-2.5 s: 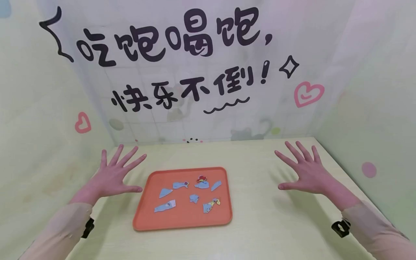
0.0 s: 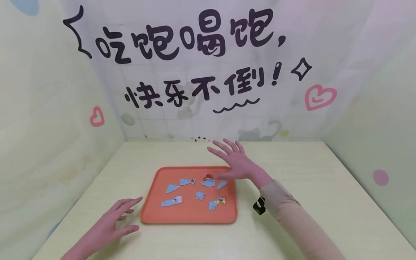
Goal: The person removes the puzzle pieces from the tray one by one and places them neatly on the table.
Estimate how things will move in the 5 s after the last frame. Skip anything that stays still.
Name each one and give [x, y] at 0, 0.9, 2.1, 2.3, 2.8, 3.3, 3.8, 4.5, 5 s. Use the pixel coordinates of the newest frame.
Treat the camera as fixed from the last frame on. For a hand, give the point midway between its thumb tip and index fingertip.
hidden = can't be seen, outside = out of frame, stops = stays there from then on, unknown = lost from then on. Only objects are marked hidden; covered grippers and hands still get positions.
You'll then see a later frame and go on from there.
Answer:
small red puzzle piece: [208, 177] [208, 177] [209, 176] [209, 176] [215, 169] [229, 159] [240, 158] [243, 164] [243, 164]
right hand: [205, 162] [199, 169] [202, 176] [201, 176] [207, 170] [222, 159] [233, 159] [238, 163] [237, 164]

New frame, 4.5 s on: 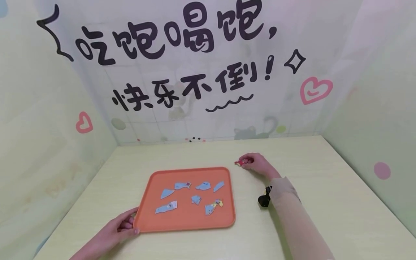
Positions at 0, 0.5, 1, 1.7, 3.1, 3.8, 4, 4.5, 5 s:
narrow blue puzzle piece: [219, 186] [219, 186] [219, 186] [219, 186] [226, 171] [246, 157] [249, 157] [252, 159] [252, 163]
right hand: [233, 163] [233, 164] [224, 162] [210, 180] [220, 171] [240, 157] [243, 157] [246, 159] [246, 162]

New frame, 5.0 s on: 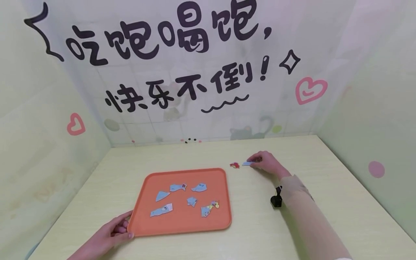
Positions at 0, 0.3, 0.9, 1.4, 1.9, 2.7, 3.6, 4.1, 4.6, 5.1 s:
blue and yellow puzzle piece: [209, 209] [209, 209] [209, 209] [209, 209] [209, 209] [209, 209] [209, 208] [209, 202] [219, 183] [235, 165]
right hand: [242, 163] [242, 162] [243, 163] [230, 160] [210, 176] [205, 201] [207, 205] [207, 200] [216, 183] [232, 166]

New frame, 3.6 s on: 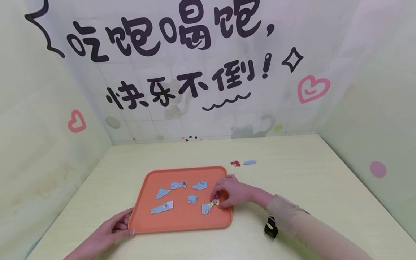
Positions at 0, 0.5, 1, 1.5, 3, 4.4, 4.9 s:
blue and yellow puzzle piece: [210, 207] [209, 201] [220, 181] [236, 164] [268, 157] [269, 161] [269, 161]
right hand: [208, 203] [208, 199] [217, 181] [233, 164] [265, 158] stops

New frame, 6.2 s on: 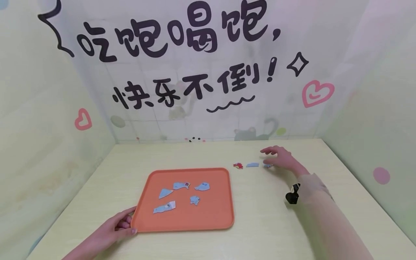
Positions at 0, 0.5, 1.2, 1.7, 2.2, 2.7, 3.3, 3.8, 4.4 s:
curved blue puzzle piece: [203, 187] [203, 187] [203, 187] [203, 187] [203, 187] [203, 187] [204, 188] [215, 172] [236, 158]
right hand: [255, 156] [232, 155] [206, 162] [194, 171] [194, 184] [195, 187] [197, 188] [208, 171] [229, 159]

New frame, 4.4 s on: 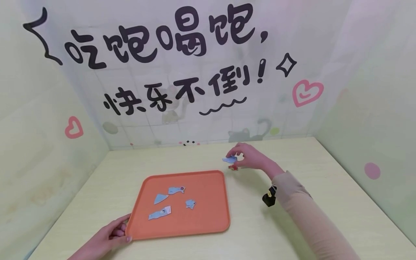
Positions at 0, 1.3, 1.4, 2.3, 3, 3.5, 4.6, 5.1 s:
curved blue puzzle piece: [230, 160] [269, 154] [271, 155] [283, 163] stops
right hand: [222, 161] [262, 154] [264, 154] [276, 163] [279, 163] [279, 163] [279, 163] [271, 157]

